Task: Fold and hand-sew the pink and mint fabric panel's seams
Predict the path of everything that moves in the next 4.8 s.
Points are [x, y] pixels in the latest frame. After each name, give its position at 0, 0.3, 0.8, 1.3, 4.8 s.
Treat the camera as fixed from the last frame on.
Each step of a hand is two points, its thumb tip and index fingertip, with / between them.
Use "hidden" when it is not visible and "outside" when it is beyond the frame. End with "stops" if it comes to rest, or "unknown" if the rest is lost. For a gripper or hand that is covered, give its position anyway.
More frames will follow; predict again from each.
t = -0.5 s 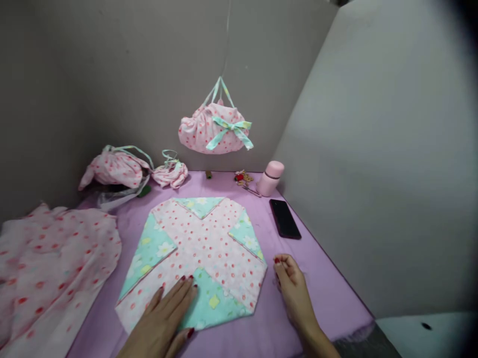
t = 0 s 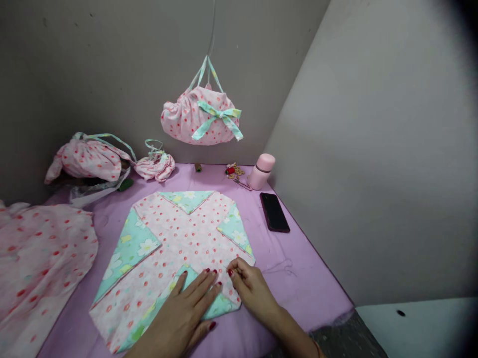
pink and mint fabric panel: [179, 257] [181, 257] [186, 257] [188, 261] [185, 257]
sewing needle with thread: [229, 270] [241, 267] [237, 282] [241, 283] hidden
left hand: [209, 319]/[223, 287] [210, 324]/[225, 290] [206, 322]/[215, 307] [208, 334]/[222, 327] [202, 311]/[214, 296]
right hand: [233, 272]/[231, 276] [243, 268]/[240, 271] [238, 280]/[236, 287] [242, 284]/[240, 291] [226, 312]/[221, 303]

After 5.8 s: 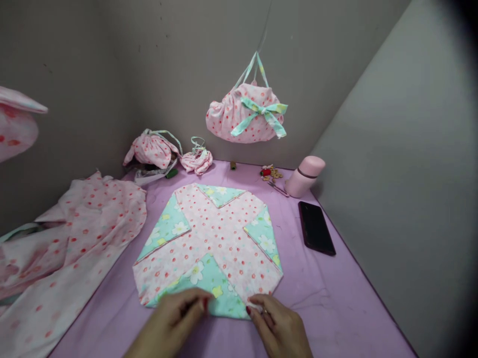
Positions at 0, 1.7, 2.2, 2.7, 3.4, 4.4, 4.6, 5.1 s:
sewing needle with thread: [250, 305] hidden hidden hidden [259, 308] stops
left hand: [208, 302]/[212, 306] [190, 267]/[189, 265] unknown

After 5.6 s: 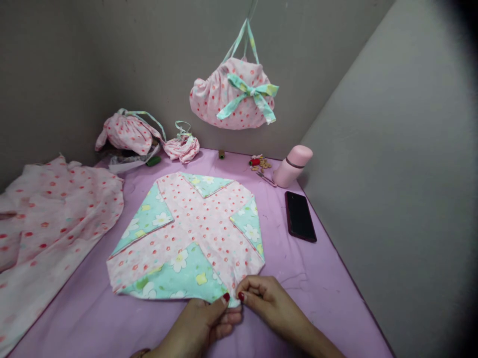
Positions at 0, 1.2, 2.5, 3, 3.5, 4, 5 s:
sewing needle with thread: [236, 294] [226, 291] [332, 250] [356, 249] [235, 299] stops
left hand: [237, 295]/[238, 297] [239, 294]/[239, 299] [232, 297]/[232, 297] [232, 296]/[229, 295] stops
right hand: [238, 294]/[236, 301] [230, 287]/[226, 295] [342, 238]/[344, 243] [378, 245]/[381, 249] [241, 298]/[234, 309] [241, 299]/[231, 309] [239, 299]/[235, 313]

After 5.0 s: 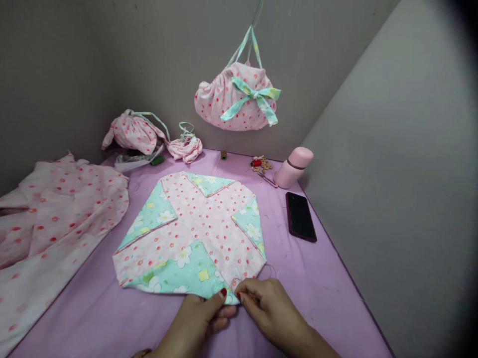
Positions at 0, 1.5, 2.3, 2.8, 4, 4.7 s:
sewing needle with thread: [234, 292] [229, 289] [252, 269] [267, 255] [355, 253] [229, 297]
left hand: [233, 288]/[231, 287] [236, 289]/[236, 291] [238, 297]/[229, 311] [229, 288]/[227, 286] [226, 293]/[223, 293] [228, 289]/[229, 294]
right hand: [241, 294]/[237, 307] [235, 293]/[227, 292] [222, 312]/[214, 325] [270, 251]/[269, 258] [339, 252]/[340, 245] [236, 299]/[224, 309]

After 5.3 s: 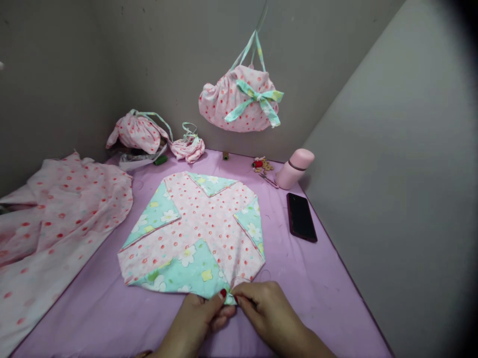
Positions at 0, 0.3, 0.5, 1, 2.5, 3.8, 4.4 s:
sewing needle with thread: [231, 292] [230, 292] [230, 292] [232, 293] [226, 289] hidden [321, 244]
left hand: [233, 287]/[233, 290] [233, 288]/[233, 291] [232, 288]/[232, 290] [233, 287]/[234, 298] [234, 287]/[235, 301] [235, 291]/[228, 301] [228, 287]/[226, 291]
right hand: [239, 297]/[234, 314] [236, 295]/[234, 310] [236, 295]/[231, 306] [234, 292]/[232, 302] [232, 291]/[228, 294] [223, 298]/[218, 313] [328, 238]/[328, 242]

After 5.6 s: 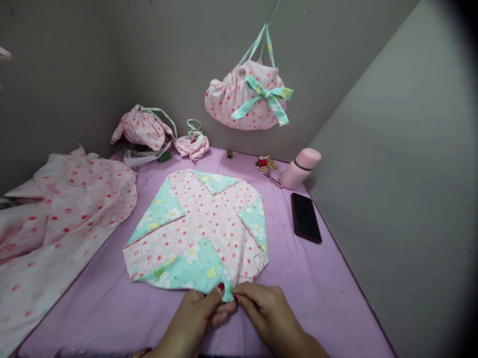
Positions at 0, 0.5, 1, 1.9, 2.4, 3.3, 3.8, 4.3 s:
sewing needle with thread: [232, 291] [231, 291] [229, 289] [229, 292] [229, 291] [271, 264] [299, 245] [315, 259]
left hand: [232, 282]/[232, 289] [233, 282]/[234, 286] [235, 283]/[234, 283] [236, 284]/[236, 291] [237, 285]/[240, 291] [240, 288]/[235, 300] [235, 285]/[228, 294] [233, 285]/[228, 293]
right hand: [240, 296]/[230, 305] [239, 296]/[235, 310] [236, 292]/[233, 303] [233, 292]/[230, 302] [237, 294]/[231, 290] [234, 293]/[225, 295] [299, 242]/[301, 247] [317, 260]/[327, 260]

